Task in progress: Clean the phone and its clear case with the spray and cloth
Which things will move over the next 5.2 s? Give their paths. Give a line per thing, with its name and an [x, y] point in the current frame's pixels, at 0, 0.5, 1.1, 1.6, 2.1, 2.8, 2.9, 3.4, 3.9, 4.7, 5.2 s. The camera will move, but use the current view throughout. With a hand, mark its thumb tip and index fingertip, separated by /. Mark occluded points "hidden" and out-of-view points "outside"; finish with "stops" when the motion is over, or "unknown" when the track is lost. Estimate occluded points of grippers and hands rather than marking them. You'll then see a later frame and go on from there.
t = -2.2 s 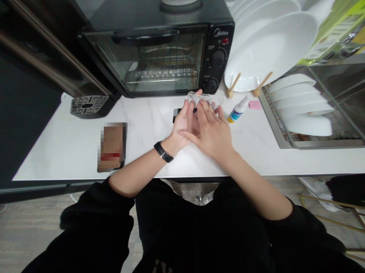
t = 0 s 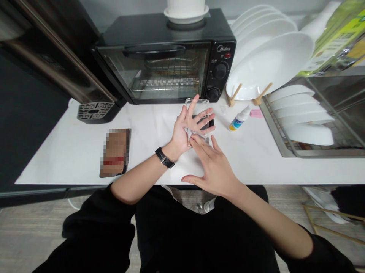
clear phone case: [197, 122] [195, 120] [209, 127] [216, 137] [201, 137] [201, 142] stops
gray cleaning cloth: [197, 139] [200, 134] [206, 125] [210, 117] [225, 129] [211, 124] [206, 124] [188, 143] [185, 144] [192, 140] [193, 140]
left hand: [185, 103]/[198, 95] [183, 100]/[195, 92] [207, 119]/[212, 105] [227, 164]/[213, 116] [199, 147]/[205, 130] [200, 150]/[206, 138] [200, 149]/[205, 138] [197, 149]/[201, 152] [196, 149]/[202, 151] [199, 148]/[204, 144] [198, 148]/[203, 146]
right hand: [178, 178]/[188, 140] [182, 160]/[196, 133] [208, 122]/[206, 112] [208, 124]/[207, 123] [222, 141]/[221, 133] [221, 136]/[206, 127] [219, 138]/[204, 127] [206, 150]/[189, 141] [203, 155]/[187, 143] [208, 148]/[192, 135] [210, 147]/[194, 135]

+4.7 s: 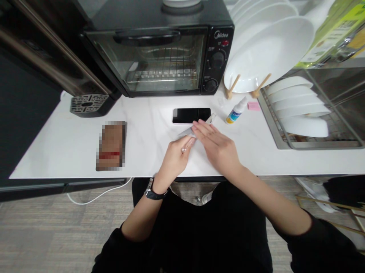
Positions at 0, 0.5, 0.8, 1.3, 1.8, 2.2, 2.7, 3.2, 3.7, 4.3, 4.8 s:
gray cleaning cloth: [188, 133] [189, 133] [202, 121] [176, 142] [200, 124] [177, 144] [202, 121] [177, 142] [202, 120] [179, 142] [201, 119]
left hand: [195, 140]/[200, 137] [194, 141]/[199, 138] [196, 141]/[201, 129] [191, 142]/[201, 137] [196, 140]/[201, 130] [192, 142]/[202, 131] [196, 140]/[201, 129] [193, 143]/[202, 128] [196, 140]/[201, 129] [191, 143]/[204, 142] [196, 140]/[201, 130]
right hand: [205, 140]/[188, 127] [206, 140]/[190, 127] [218, 130]/[202, 113] [194, 154]/[180, 140] [213, 133]/[198, 117] [192, 159]/[177, 143] [218, 128]/[204, 112] [192, 158]/[178, 142] [217, 130]/[203, 114] [196, 158]/[179, 145] [218, 130]/[203, 113]

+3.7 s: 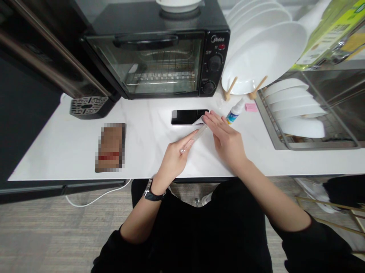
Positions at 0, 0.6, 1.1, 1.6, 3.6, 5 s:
clear phone case: [197, 134] [200, 131] [197, 134] [199, 132] [203, 122] [204, 121]
gray cleaning cloth: [200, 121] [177, 143] [200, 120] [176, 143] [197, 118] [215, 113]
left hand: [195, 141]/[200, 130] [190, 143]/[203, 143] [195, 141]/[200, 130] [190, 143]/[200, 131] [214, 127]/[213, 129] [203, 138]/[213, 118]
right hand: [215, 130]/[201, 115] [195, 159]/[177, 146] [216, 131]/[202, 114] [193, 157]/[176, 143] [218, 124]/[209, 114] [226, 117]/[221, 98]

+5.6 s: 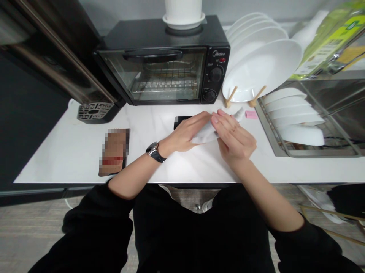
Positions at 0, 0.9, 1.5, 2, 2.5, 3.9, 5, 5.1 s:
gray cleaning cloth: [208, 133] [211, 132] [224, 124] [214, 131] [220, 122] [218, 128] [203, 139] [205, 140]
left hand: [207, 145]/[222, 114] [205, 149]/[223, 117] [210, 139]/[227, 115] [199, 153]/[220, 122] [211, 139]/[220, 121] [203, 152]/[218, 126] [206, 140]/[214, 125] [209, 139]/[212, 128]
right hand: [218, 132]/[212, 121] [225, 134]/[216, 119] [204, 148]/[197, 141] [223, 131]/[219, 117] [206, 148]/[197, 140] [229, 130]/[222, 113] [213, 142]/[207, 131] [209, 145]/[202, 136]

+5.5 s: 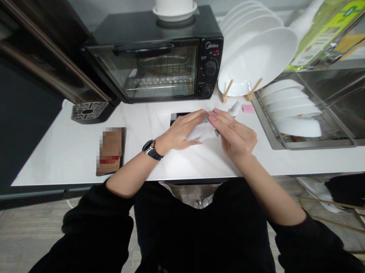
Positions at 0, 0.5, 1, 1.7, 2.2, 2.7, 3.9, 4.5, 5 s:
clear phone case: [201, 129] [201, 129] [201, 129] [199, 127] [195, 123] [214, 122] [202, 130] [203, 131] [206, 130]
gray cleaning cloth: [208, 129] [207, 123] [214, 120] [207, 124] [237, 131] [243, 132] [207, 117] [211, 114] [183, 127]
left hand: [198, 149]/[211, 118] [203, 134]/[208, 124] [198, 148]/[211, 125] [206, 132]/[207, 122] [199, 135]/[205, 116] [203, 128]/[208, 119] [199, 135]/[206, 132] [200, 135]/[208, 131] [197, 137]/[205, 136]
right hand: [217, 130]/[210, 121] [204, 145]/[190, 134] [220, 127]/[215, 117] [205, 144]/[195, 135] [234, 127]/[230, 121] [231, 124]/[233, 125] [217, 137]/[203, 117] [222, 135]/[208, 114] [199, 145]/[184, 125]

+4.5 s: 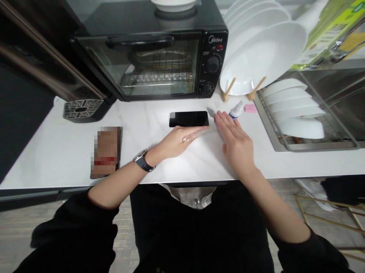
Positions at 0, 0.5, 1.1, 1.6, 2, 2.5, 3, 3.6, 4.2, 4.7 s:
gray cleaning cloth: [213, 114] [184, 129] [216, 115] [182, 133] [209, 116] [183, 133] [209, 121] [186, 128] [206, 125] [185, 128]
left hand: [201, 136]/[209, 132] [198, 138]/[206, 137] [202, 136]/[210, 129] [195, 136]/[204, 139] [201, 136]/[210, 130] [196, 136]/[201, 142] [201, 136]/[210, 129] [197, 136]/[197, 142] [200, 135]/[205, 133] [197, 136]/[202, 141]
right hand: [224, 136]/[210, 115] [200, 147]/[184, 127] [232, 137]/[217, 112] [201, 147]/[182, 128] [228, 138]/[213, 112] [204, 147]/[183, 129] [229, 142]/[214, 114] [207, 143]/[188, 124] [221, 140]/[205, 116] [207, 145]/[186, 126]

